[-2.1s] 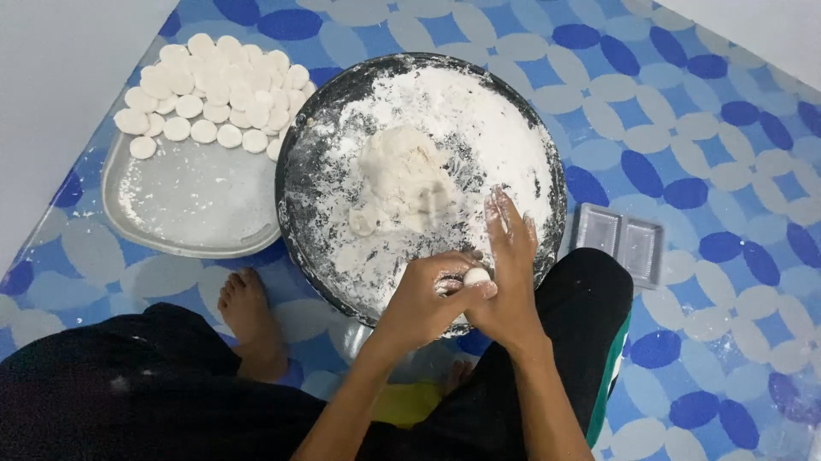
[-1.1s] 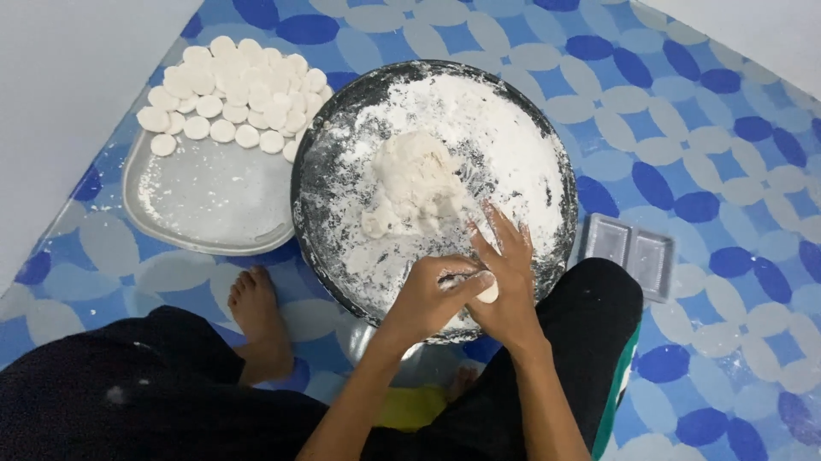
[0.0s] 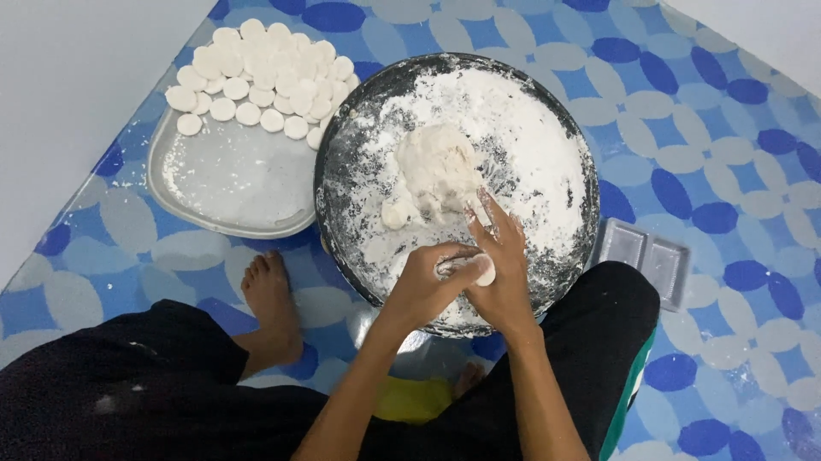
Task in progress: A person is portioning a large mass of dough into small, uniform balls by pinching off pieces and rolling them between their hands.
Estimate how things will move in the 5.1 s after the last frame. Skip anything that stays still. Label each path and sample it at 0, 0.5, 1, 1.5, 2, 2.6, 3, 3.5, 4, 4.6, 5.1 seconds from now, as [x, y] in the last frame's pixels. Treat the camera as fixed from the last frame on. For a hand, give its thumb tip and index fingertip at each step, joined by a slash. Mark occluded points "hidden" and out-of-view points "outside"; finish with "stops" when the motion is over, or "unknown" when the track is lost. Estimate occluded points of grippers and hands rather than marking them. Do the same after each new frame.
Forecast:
white dough disc: [484, 270] [489, 279] [482, 277] [483, 283] [482, 284] [472, 282] [473, 281] [467, 274] [464, 278] [480, 281] [477, 281]
left hand: [481, 264]/[485, 263] [490, 277]/[492, 276] [493, 295]/[491, 276] [482, 282]/[481, 276] [479, 277]/[476, 278] [471, 290]/[470, 290] [486, 288]/[481, 273] [481, 280]/[467, 294] [472, 289]/[456, 298] [474, 276]/[450, 302] [470, 260]/[468, 291]
right hand: [446, 263]/[470, 211] [444, 268]/[478, 216] [443, 279]/[477, 210] [443, 281]/[464, 226] [439, 287]/[453, 236] [435, 286]/[452, 234] [436, 279]/[464, 227] [439, 277]/[457, 229] [437, 284]/[450, 234] [446, 271]/[461, 229] [442, 275]/[454, 237]

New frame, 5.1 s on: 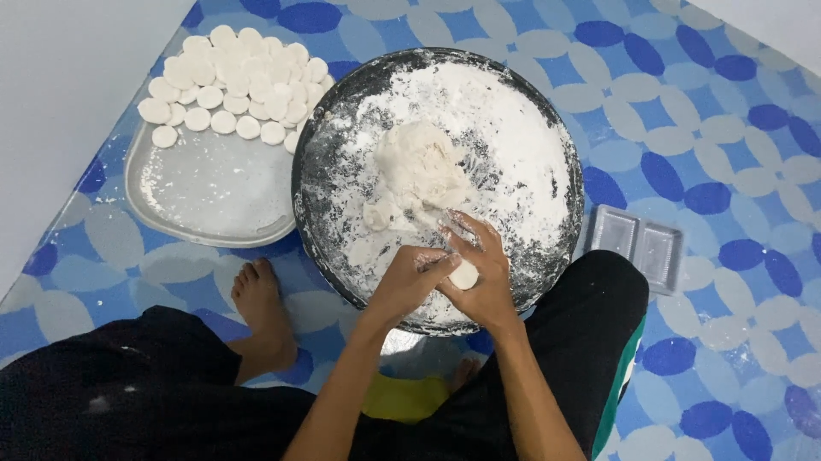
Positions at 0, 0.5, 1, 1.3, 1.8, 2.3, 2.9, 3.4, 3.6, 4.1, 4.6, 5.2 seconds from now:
white dough disc: [464, 274] [459, 272] [462, 273] [455, 275] [445, 266] [440, 257] [437, 257] [440, 258] [439, 257] [446, 261] [445, 257] [439, 264]
left hand: [456, 254]/[456, 285] [456, 283]/[457, 278] [458, 279]/[459, 277] [461, 269]/[444, 290] [442, 272]/[443, 268] [449, 265]/[442, 244] [421, 255]/[423, 250] [430, 251]/[431, 246] [433, 252]/[432, 249] [435, 259]/[435, 255] [424, 250]/[428, 246] [432, 255]/[431, 249]
right hand: [429, 270]/[439, 232] [425, 272]/[436, 229] [427, 271]/[443, 230] [424, 279]/[436, 237] [427, 288]/[441, 232] [449, 260]/[449, 254] [445, 261]/[446, 253] [447, 257]/[445, 256] [447, 259]/[446, 263] [456, 256]/[456, 262] [459, 255]/[455, 259] [450, 262]/[449, 259]

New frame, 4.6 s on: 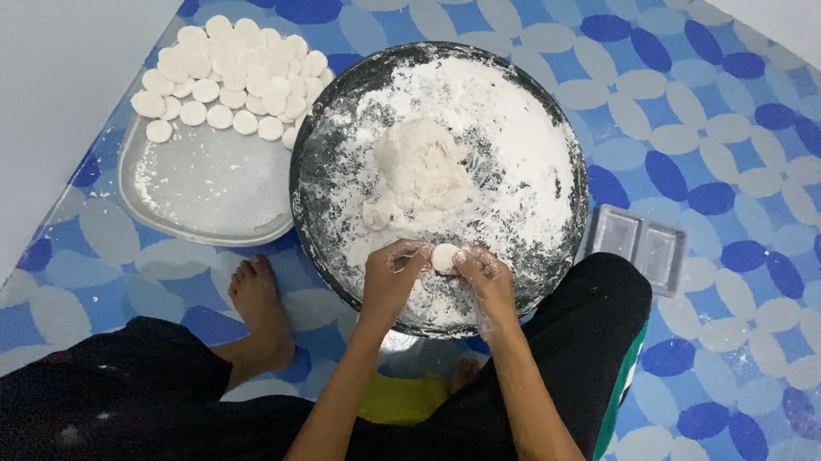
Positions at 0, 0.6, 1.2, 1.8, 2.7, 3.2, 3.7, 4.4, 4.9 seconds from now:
white dough disc: [445, 259] [438, 266] [494, 207] [531, 157] hidden hidden hidden hidden hidden
left hand: [424, 251]/[427, 247] [432, 257]/[431, 250] [406, 242]/[408, 234] [349, 239]/[335, 216] [311, 271]/[294, 214] [298, 253]/[287, 200] [296, 242]/[268, 190] [299, 236]/[272, 190] [291, 228]/[269, 193]
right hand: [459, 257]/[455, 261] [450, 264]/[449, 260] [507, 211]/[505, 204] [497, 201]/[525, 176] [479, 195]/[512, 151] [470, 177]/[496, 134] [470, 267]/[495, 219] [485, 174]/[495, 137] [489, 230]/[508, 194]

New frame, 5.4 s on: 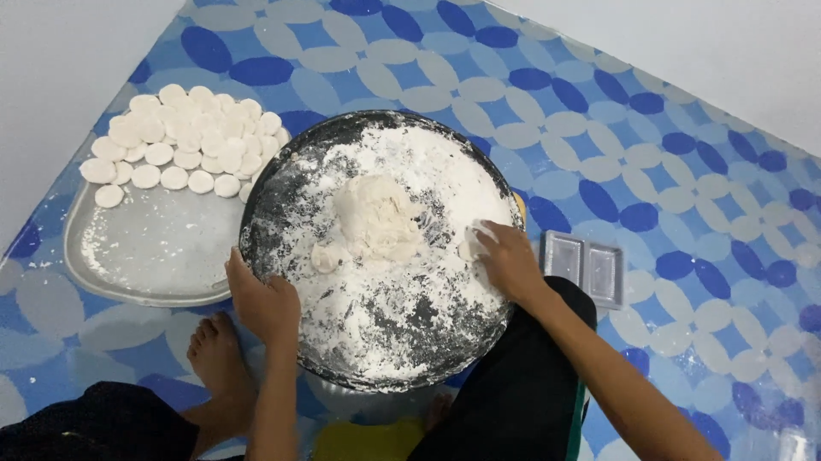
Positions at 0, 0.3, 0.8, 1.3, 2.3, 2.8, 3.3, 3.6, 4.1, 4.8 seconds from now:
white dough disc: [472, 243] [469, 255] [467, 198] hidden hidden hidden [493, 207] [473, 193] hidden hidden
right hand: [479, 255]/[475, 233] [475, 261]/[471, 248] [481, 237]/[483, 222] [422, 233]/[452, 198] [445, 308]/[464, 251] [479, 262]/[476, 237] [489, 209]/[488, 196] [485, 229]/[486, 218] [468, 207]/[477, 186] [462, 212]/[467, 185]

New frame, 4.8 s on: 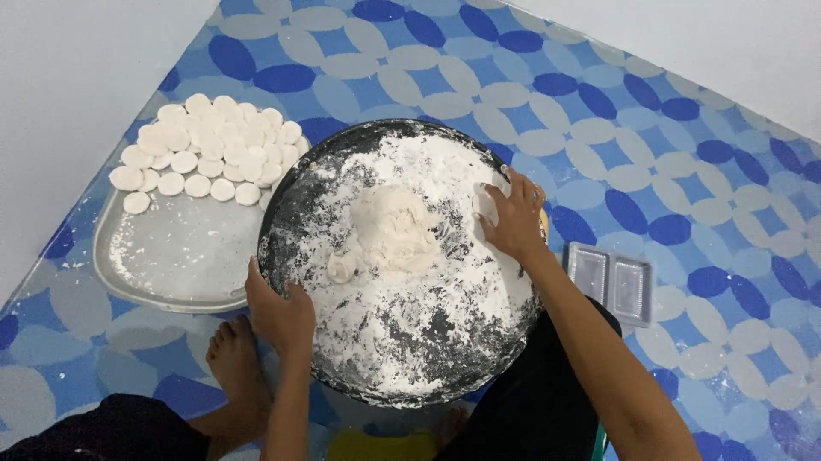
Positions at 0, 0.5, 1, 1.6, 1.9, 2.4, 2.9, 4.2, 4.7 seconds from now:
white dough disc: hidden [482, 203] [478, 218] [471, 225] [470, 229] [462, 217] [300, 171] hidden hidden
small lump of dough: [341, 266] [341, 266] [341, 266] [341, 266] [341, 266] [341, 266] [341, 266] [341, 266] [360, 293]
left hand: [286, 283]/[249, 258] [285, 284]/[248, 258] [287, 281]/[250, 258] [290, 279]/[255, 255] [291, 280]/[256, 254] [300, 278]/[265, 252] [325, 286]/[287, 252] [304, 279]/[264, 260] [304, 292]/[268, 270]
right hand: [480, 217]/[486, 190] [485, 213]/[485, 192] [485, 230]/[487, 212] [475, 241]/[487, 217] [473, 239]/[483, 226] [467, 224]/[469, 217] [319, 179]/[316, 166] [310, 174]/[308, 177] [377, 305]/[364, 284]

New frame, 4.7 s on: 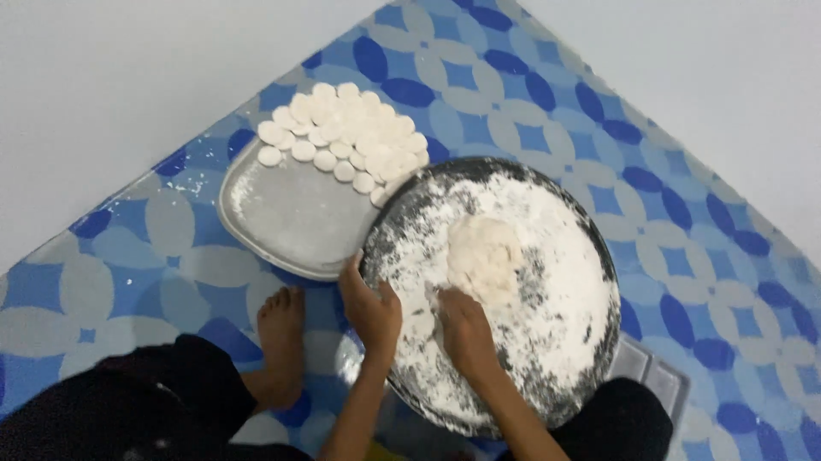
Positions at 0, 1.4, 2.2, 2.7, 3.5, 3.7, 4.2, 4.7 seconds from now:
small lump of dough: [432, 305] [477, 316] [526, 322] [526, 328] [514, 349] [511, 354] [503, 369] [517, 387]
torn scrap of dough: hidden hidden [416, 281] [422, 283] [435, 287] stops
left hand: [382, 286]/[359, 255] [465, 313]/[461, 303] [420, 280]/[401, 261] [445, 300]/[437, 269] [521, 327]/[492, 291] [510, 330]/[478, 294] [535, 348]/[484, 296] [491, 300]/[466, 276]
right hand: [441, 321]/[437, 297] [479, 338]/[491, 312] [526, 321]/[517, 306] [539, 327]/[533, 310] [571, 345]/[563, 307] [610, 368]/[599, 319] [607, 372]/[594, 333] [558, 423]/[533, 327]

